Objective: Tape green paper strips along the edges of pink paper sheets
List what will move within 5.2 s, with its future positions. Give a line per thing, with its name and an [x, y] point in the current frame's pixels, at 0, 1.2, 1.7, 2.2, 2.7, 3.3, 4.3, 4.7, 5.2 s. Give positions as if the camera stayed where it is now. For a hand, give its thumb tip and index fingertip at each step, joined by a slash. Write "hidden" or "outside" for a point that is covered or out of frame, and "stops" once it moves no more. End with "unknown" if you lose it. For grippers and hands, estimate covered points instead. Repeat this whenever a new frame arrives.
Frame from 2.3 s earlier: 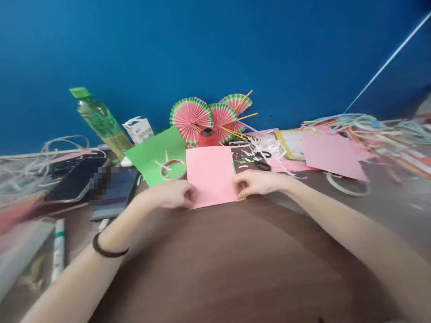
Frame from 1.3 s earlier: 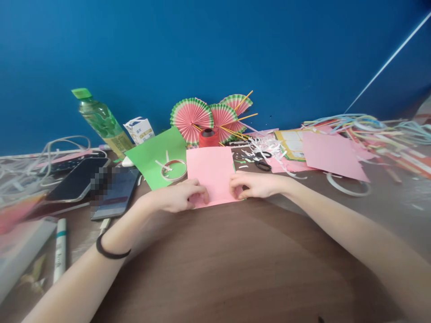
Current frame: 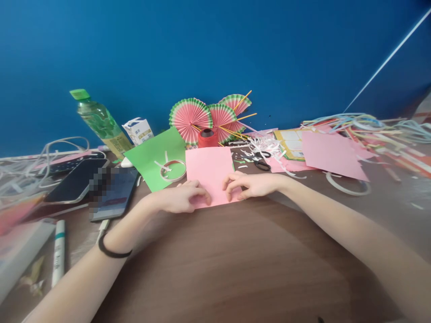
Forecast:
pink paper sheet with green edges: [211, 176] [210, 165] [222, 202] [219, 217] [221, 222] [221, 222] [220, 215] stops
left hand: [190, 207]/[208, 204] [190, 167]/[190, 169] [196, 161]/[193, 162] [192, 180]/[193, 183] [188, 183]/[193, 188] [186, 184]/[191, 189] [187, 183]/[192, 188] [189, 190]/[193, 191] [203, 190]/[208, 180]
right hand: [239, 200]/[232, 205] [236, 168]/[236, 169] [237, 154]/[236, 154] [231, 176]/[231, 176] [233, 178]/[230, 181] [236, 178]/[235, 182] [235, 177]/[235, 181] [237, 181]/[234, 185] [235, 183]/[228, 180]

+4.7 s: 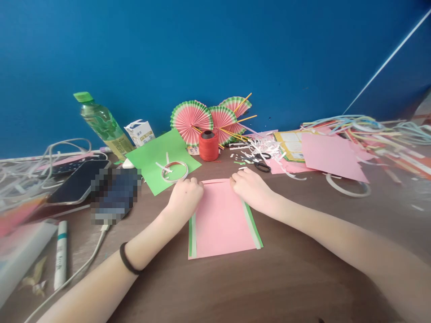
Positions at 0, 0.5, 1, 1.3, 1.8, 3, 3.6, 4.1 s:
pink paper sheet with green edges: [220, 217] [221, 218] [221, 218] [221, 218] [221, 219] [222, 213] [217, 207] [215, 159]
left hand: [191, 191]/[194, 193] [204, 191]/[209, 182] [210, 194]/[212, 181] [211, 197]/[213, 181] [209, 190]/[211, 180] [199, 177]/[203, 177] [195, 173]/[198, 176] [189, 168]/[195, 164]
right hand: [238, 183]/[235, 187] [236, 184]/[229, 182] [237, 187]/[227, 182] [232, 188]/[220, 181] [234, 185]/[228, 186] [230, 176]/[227, 176] [233, 173]/[233, 174] [241, 157]/[235, 160]

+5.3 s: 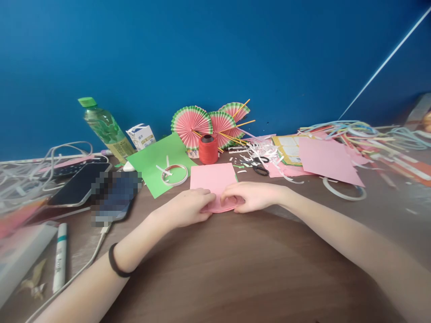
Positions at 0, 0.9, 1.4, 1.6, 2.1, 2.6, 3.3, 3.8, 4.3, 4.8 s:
left hand: [206, 211]/[205, 212] [206, 205]/[206, 205] [207, 207]/[209, 207] [208, 206]/[213, 208] [208, 205]/[214, 209] [208, 204]/[214, 209] [205, 203]/[207, 212] [200, 206]/[203, 214] [198, 208]/[197, 209] [197, 212]/[197, 210]
right hand: [239, 208]/[227, 208] [230, 203]/[238, 198] [231, 204]/[239, 198] [232, 204]/[239, 198] [231, 203]/[234, 200] [234, 201]/[235, 202] [236, 201]/[237, 206] [238, 200]/[236, 206] [241, 202]/[237, 204] [237, 205]/[239, 201]

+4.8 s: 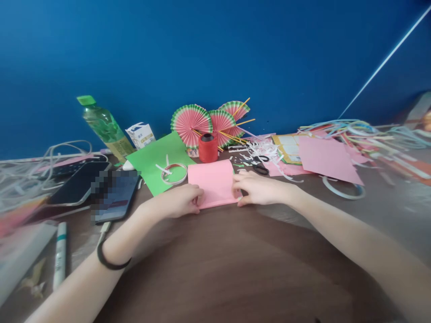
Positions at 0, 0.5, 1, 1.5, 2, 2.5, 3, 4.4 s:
pink paper sheet with green edges: [213, 183] [214, 183] [213, 179] [217, 178] [223, 210] [222, 220] stops
left hand: [197, 211]/[197, 209] [197, 207]/[197, 206] [194, 197]/[196, 202] [193, 165]/[195, 170] [197, 174]/[197, 174] [194, 187]/[195, 191] [189, 187]/[190, 192] [193, 195]/[195, 198]
right hand: [237, 203]/[239, 200] [241, 196]/[241, 201] [236, 193]/[240, 193] [239, 159]/[238, 162] [234, 169]/[232, 169] [234, 182]/[230, 185] [236, 182]/[233, 186] [237, 185]/[234, 188]

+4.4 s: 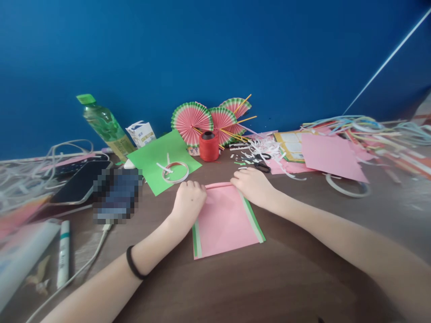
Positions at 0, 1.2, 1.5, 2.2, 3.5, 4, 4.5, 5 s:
pink paper sheet with green edges: [224, 219] [226, 222] [226, 221] [226, 219] [214, 145] [211, 173] stops
left hand: [194, 193]/[196, 196] [198, 199]/[209, 186] [198, 199]/[207, 186] [200, 189]/[201, 190] [190, 159]/[194, 157] [195, 192]/[197, 196] [201, 189]/[202, 194] [198, 195]/[198, 195]
right hand: [239, 184]/[236, 187] [234, 193]/[221, 183] [237, 190]/[231, 188] [234, 183]/[233, 183] [245, 155]/[242, 152] [233, 189]/[236, 189] [230, 185]/[231, 188] [232, 186]/[232, 187]

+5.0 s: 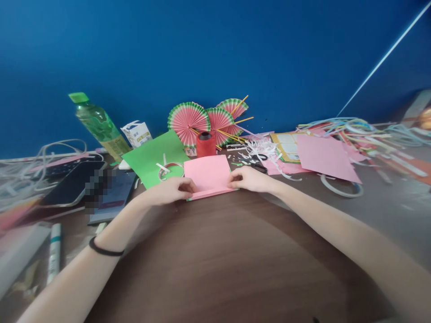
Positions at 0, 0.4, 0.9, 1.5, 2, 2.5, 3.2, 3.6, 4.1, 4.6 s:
left hand: [195, 197]/[195, 197] [195, 200]/[194, 198] [196, 201]/[194, 196] [195, 201]/[192, 198] [194, 199]/[201, 196] [194, 198]/[201, 199] [202, 192]/[202, 197] [212, 193]/[209, 194] [212, 192]/[209, 194] [207, 190]/[207, 192]
right hand: [228, 187]/[229, 188] [229, 188]/[229, 188] [229, 190]/[229, 188] [229, 192]/[230, 189] [230, 191]/[230, 189] [229, 187]/[221, 193] [219, 194]/[221, 194] [218, 191]/[219, 193] [217, 192]/[216, 194] [216, 189]/[215, 191]

